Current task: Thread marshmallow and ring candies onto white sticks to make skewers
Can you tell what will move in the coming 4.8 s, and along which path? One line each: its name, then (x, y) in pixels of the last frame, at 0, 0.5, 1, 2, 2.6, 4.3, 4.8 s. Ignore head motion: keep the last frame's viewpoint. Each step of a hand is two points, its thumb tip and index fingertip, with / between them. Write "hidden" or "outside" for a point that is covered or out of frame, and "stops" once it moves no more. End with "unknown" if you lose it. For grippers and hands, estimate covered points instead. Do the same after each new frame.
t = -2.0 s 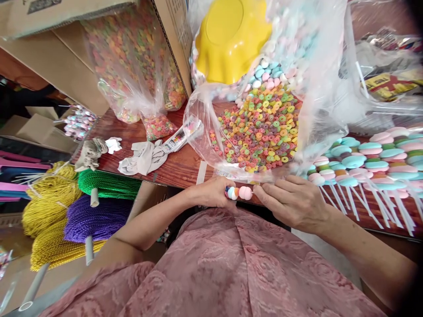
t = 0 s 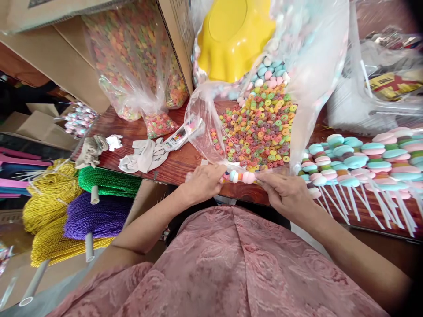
marshmallow candy skewer: (241, 177) (242, 183) (244, 178) (245, 183) (243, 179) (240, 187) (239, 179)
clear printed candy wrapper: (226, 177) (230, 184) (231, 179) hidden (235, 184) (231, 189) (233, 183)
left hand: (222, 180)/(224, 178) (241, 203)/(245, 187) (240, 188)/(237, 180) unknown
right hand: (265, 181)/(256, 182) (272, 185)/(259, 183) (273, 183)/(260, 182) (273, 183)/(260, 183) (269, 176)/(262, 180) (262, 185)/(255, 190) (255, 180)/(254, 185)

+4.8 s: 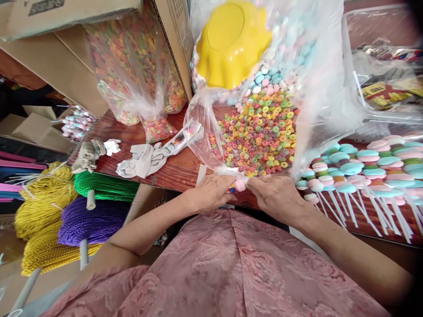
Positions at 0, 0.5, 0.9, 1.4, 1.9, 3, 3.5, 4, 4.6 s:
right hand: (253, 186)/(252, 191) (260, 185)/(255, 190) (253, 182)/(250, 185) (255, 182)/(251, 186) (246, 186)/(245, 192) (250, 170)/(249, 173) (250, 207)/(238, 195) (227, 193)/(219, 192) (258, 221)/(252, 226)

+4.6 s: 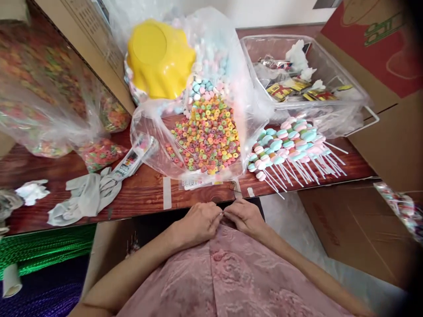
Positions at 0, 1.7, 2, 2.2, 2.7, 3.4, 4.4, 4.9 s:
marshmallow candy skewer: hidden (212, 187) (205, 192) (183, 182) (189, 175) (184, 208) (185, 164) (108, 228)
clear printed candy wrapper: hidden hidden hidden (183, 189) (189, 181) (181, 210) (187, 158) (104, 228)
left hand: (221, 215)/(218, 224) (209, 196)/(213, 201) (200, 197)/(208, 199) (187, 172)/(194, 182) (191, 167)/(192, 180) (203, 197)/(200, 203) (191, 183)/(193, 178) (146, 229)/(150, 220)
right hand: (229, 212)/(226, 218) (217, 180)/(217, 185) (204, 189)/(211, 195) (215, 165)/(214, 168) (197, 167)/(185, 168) (208, 195)/(207, 200) (188, 175)/(187, 183) (142, 227)/(137, 228)

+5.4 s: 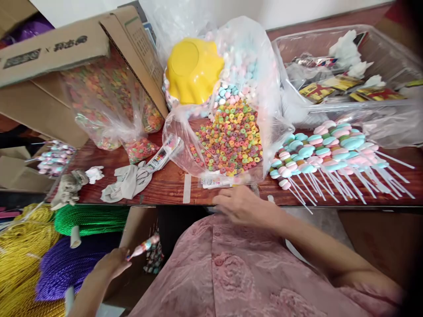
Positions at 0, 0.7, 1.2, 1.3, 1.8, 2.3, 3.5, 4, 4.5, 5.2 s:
marshmallow candy skewer: hidden hidden hidden hidden (289, 199) (284, 197) (292, 203) (290, 203) (270, 178) (244, 183)
clear printed candy wrapper: (220, 180) (231, 176) (227, 176) (226, 176) (225, 180) (225, 184) (225, 179) (225, 181) (222, 177) (222, 183)
right hand: (216, 207)/(218, 209) (294, 184)/(294, 183) (300, 175)/(301, 181) (312, 176)/(311, 182) (336, 204)/(325, 211) (318, 198)/(308, 205) (339, 220)/(330, 225) (321, 212)/(320, 221) (305, 192)/(294, 189) (277, 188)/(270, 188)

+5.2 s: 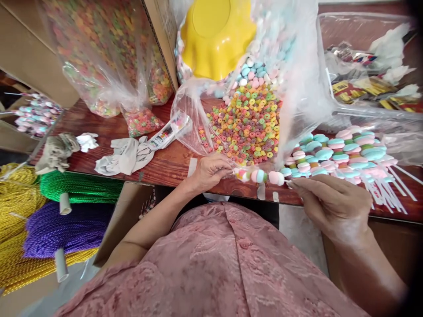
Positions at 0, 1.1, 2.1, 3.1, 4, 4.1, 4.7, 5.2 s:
marshmallow candy skewer: (260, 176) (235, 179) (231, 183) (229, 106) (210, 123) (204, 130) (205, 135) (198, 136)
clear printed candy wrapper: (239, 173) (224, 183) (218, 183) (191, 65) (178, 99) (174, 104) (171, 111) (173, 120)
left hand: (233, 171)/(233, 174) (240, 206)/(237, 186) (231, 197)/(225, 186) (181, 63)/(206, 62) (187, 82)/(199, 107) (178, 82)/(198, 106) (175, 96)/(191, 120) (172, 101)/(189, 113)
right hand: (297, 187)/(290, 185) (265, 173)/(267, 179) unknown

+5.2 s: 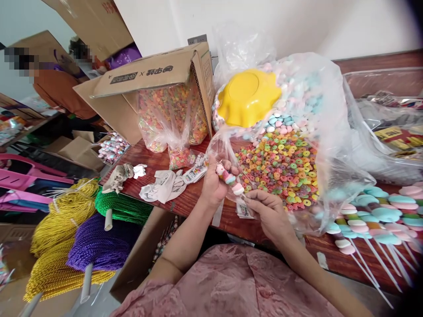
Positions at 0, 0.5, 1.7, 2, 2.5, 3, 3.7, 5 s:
marshmallow candy skewer: (230, 180) (234, 183) (238, 179) (238, 184) (232, 183) (228, 187) (226, 188) (227, 191)
clear printed candy wrapper: (210, 165) (211, 164) (218, 162) (218, 165) (217, 168) (215, 171) (216, 173) (215, 178)
left hand: (211, 151)/(223, 160) (219, 154)/(227, 171) (238, 176)/(242, 173) (240, 164)/(236, 179) (212, 160)/(221, 169) (205, 160)/(215, 171) (207, 165)/(218, 176) (213, 174)/(223, 180)
right hand: (243, 201)/(243, 207) (251, 202)/(244, 201) (250, 196)/(245, 196) (250, 195)/(251, 193) (258, 205)/(254, 205) (260, 208)/(256, 211) (253, 211)/(235, 196) (255, 209)/(245, 208)

